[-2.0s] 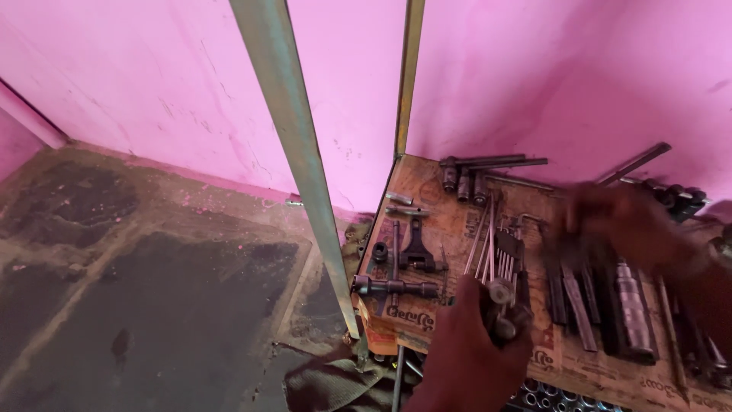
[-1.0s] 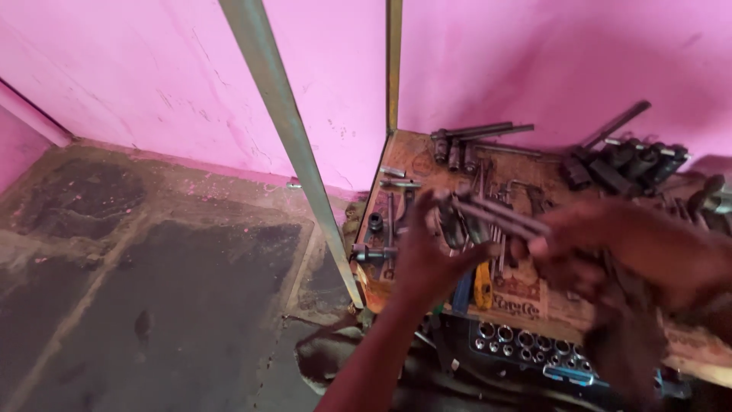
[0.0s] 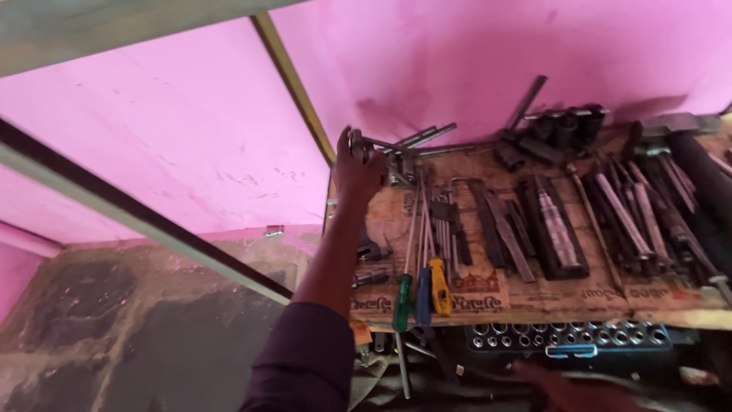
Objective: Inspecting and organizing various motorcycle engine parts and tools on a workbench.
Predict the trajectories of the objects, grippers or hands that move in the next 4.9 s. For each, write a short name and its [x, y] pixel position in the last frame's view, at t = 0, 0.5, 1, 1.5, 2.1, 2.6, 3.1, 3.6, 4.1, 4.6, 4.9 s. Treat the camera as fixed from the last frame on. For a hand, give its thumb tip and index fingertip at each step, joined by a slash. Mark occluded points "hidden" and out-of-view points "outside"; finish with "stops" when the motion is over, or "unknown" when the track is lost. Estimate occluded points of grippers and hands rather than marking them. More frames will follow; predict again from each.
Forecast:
pair of L-shaped socket wrenches: [368, 145] [524, 189] [517, 280] [504, 307] [500, 314] [504, 318] [491, 297] [485, 292] [387, 206] [372, 149] [375, 155]
dark cleaning rag: hidden hidden hidden hidden outside outside [632, 405] [618, 395] [625, 366] [621, 370] [605, 373]
left hand: [384, 154]/[350, 128] [518, 213]/[577, 120] [487, 304]/[506, 216] [477, 310]/[471, 270] [486, 317]/[481, 286] [494, 323]/[490, 288] [476, 301]/[473, 280] [475, 293]/[464, 281] [397, 221]/[398, 206] [377, 154]/[362, 156] [376, 157]/[361, 153]
right hand: [606, 401]/[587, 353] [554, 280]/[606, 209] [564, 357]/[562, 326] [558, 394]/[549, 349] [554, 381]/[535, 333] [564, 367]/[540, 328] [581, 318]/[566, 315] [579, 355]/[552, 301] [578, 343]/[566, 274] [567, 373]/[548, 305] [560, 381]/[536, 312]

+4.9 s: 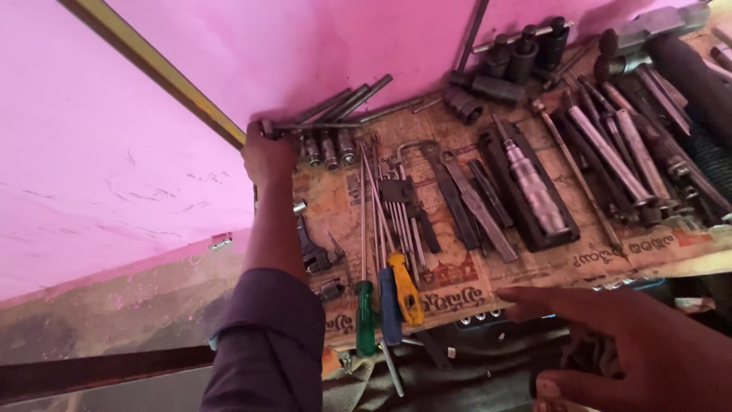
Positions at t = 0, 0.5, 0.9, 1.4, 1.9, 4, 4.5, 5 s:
pair of L-shaped socket wrenches: [289, 128] [286, 127] [291, 136] [295, 131] [292, 140] hidden [263, 164] [263, 164]
dark cleaning rag: [589, 353] [595, 357] [591, 361] [597, 360] [588, 367] hidden hidden hidden
short silver tube socket: [221, 240] [221, 240] [221, 240] [221, 240] [221, 240] [221, 240] [206, 276] hidden
left hand: [291, 132]/[271, 130] [288, 136]/[270, 132] [275, 128]/[271, 135] [285, 130]/[271, 138] [279, 138]/[268, 151] [225, 301]/[226, 299] [221, 271]/[213, 263] [200, 304]/[191, 300]
right hand: [539, 376]/[502, 286] [548, 381]/[510, 291] [542, 383]/[506, 291] [539, 378]/[517, 303] [540, 387]/[507, 305] unknown

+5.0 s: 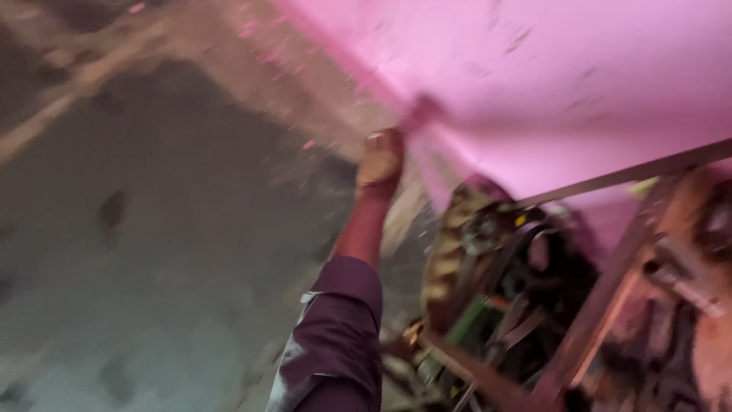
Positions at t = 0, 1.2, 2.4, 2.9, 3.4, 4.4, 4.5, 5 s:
short silver tube socket: hidden outside [684, 261] hidden hidden [692, 292] [695, 299] [724, 312]
left hand: [394, 148]/[393, 135] outside unknown

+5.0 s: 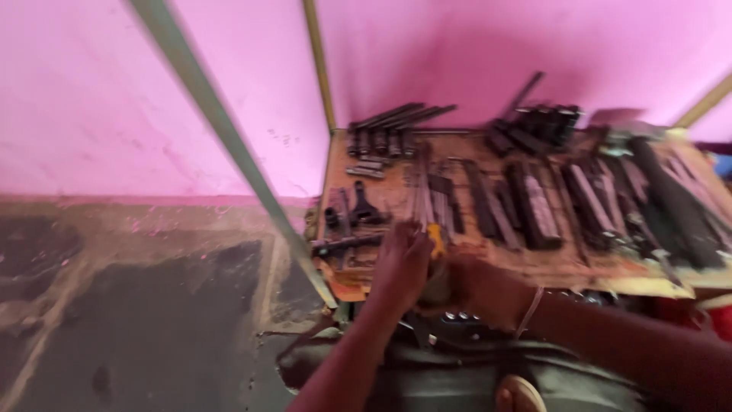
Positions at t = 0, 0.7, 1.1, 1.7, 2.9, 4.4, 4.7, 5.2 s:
dark cleaning rag: [435, 286] [474, 272] hidden hidden hidden hidden hidden hidden
black cylindrical flywheel puller: hidden hidden hidden [600, 118] [522, 176] [506, 182] [512, 182] [512, 181]
left hand: [430, 245]/[423, 240] [461, 253]/[465, 254] [492, 220]/[518, 233] [522, 171]/[520, 167] [500, 159]/[501, 172] [489, 168]/[488, 179] stops
right hand: [432, 315]/[422, 291] [477, 286]/[466, 254] [523, 285]/[532, 225] [557, 188]/[559, 167] [536, 176]/[536, 180] [531, 177]/[531, 202] [533, 176]/[532, 205] [527, 175]/[527, 202]

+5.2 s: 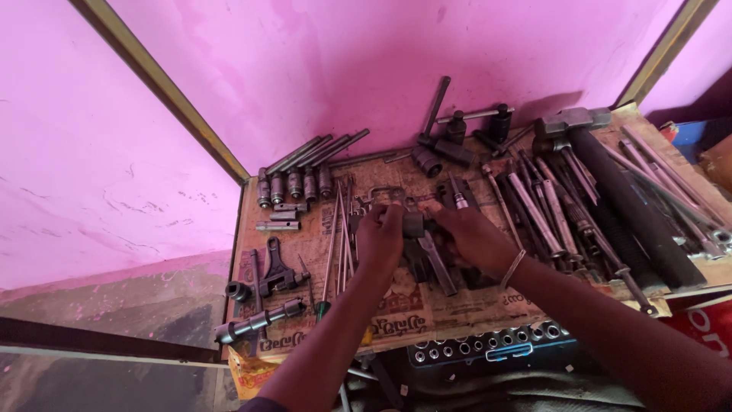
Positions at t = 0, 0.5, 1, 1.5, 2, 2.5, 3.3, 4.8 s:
black cylindrical flywheel puller: [413, 223] [412, 224] [406, 221] [401, 220] [411, 221] [406, 224] [417, 228] [406, 190]
left hand: [396, 204]/[401, 215] [396, 206]/[402, 217] [393, 207]/[403, 212] [386, 204]/[398, 210] [395, 201]/[401, 209] [392, 204]/[397, 211] [399, 208]/[404, 218] [410, 206]/[399, 186]
right hand: [431, 211]/[442, 237] [430, 209]/[435, 224] [428, 217]/[433, 214] [426, 220]/[442, 224] [433, 212]/[432, 212] [427, 220]/[430, 218] [433, 212]/[432, 219] [444, 182]/[446, 211]

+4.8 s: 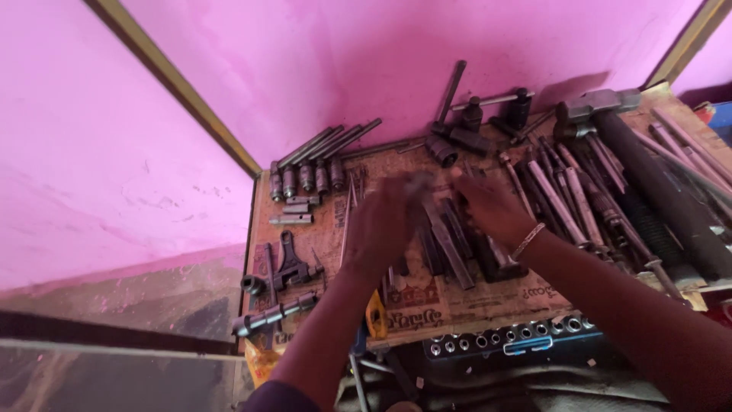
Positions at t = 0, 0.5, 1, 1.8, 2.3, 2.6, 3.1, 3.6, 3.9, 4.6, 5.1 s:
black cylindrical flywheel puller: [416, 185] [396, 151] [399, 154] [392, 175] [388, 155] [384, 159] [384, 159] [384, 159] [374, 158] [377, 162] [393, 150]
ribbed puller with thin T-handle: [441, 150] [441, 150] [442, 145] [430, 127] [424, 141] [430, 150] [416, 162] [413, 165] [409, 157] [392, 162] [408, 153]
left hand: [421, 201]/[410, 180] [394, 153]/[383, 152] [404, 170]/[392, 155] [383, 165]/[385, 149] [374, 169]/[363, 169] [348, 167]/[346, 162] [388, 200]/[368, 192] [393, 206]/[372, 199] [390, 196]/[385, 191] [391, 176]/[367, 174] [395, 172]/[387, 140]
right hand: [456, 176]/[458, 206] [465, 173]/[473, 199] [447, 147]/[457, 136] [453, 112]/[444, 118] [422, 151]/[417, 138] [424, 159]/[424, 149] [409, 154]/[428, 159] [406, 156]/[426, 161] [404, 158]/[416, 148] [393, 169]/[401, 151] [419, 152]/[410, 133]

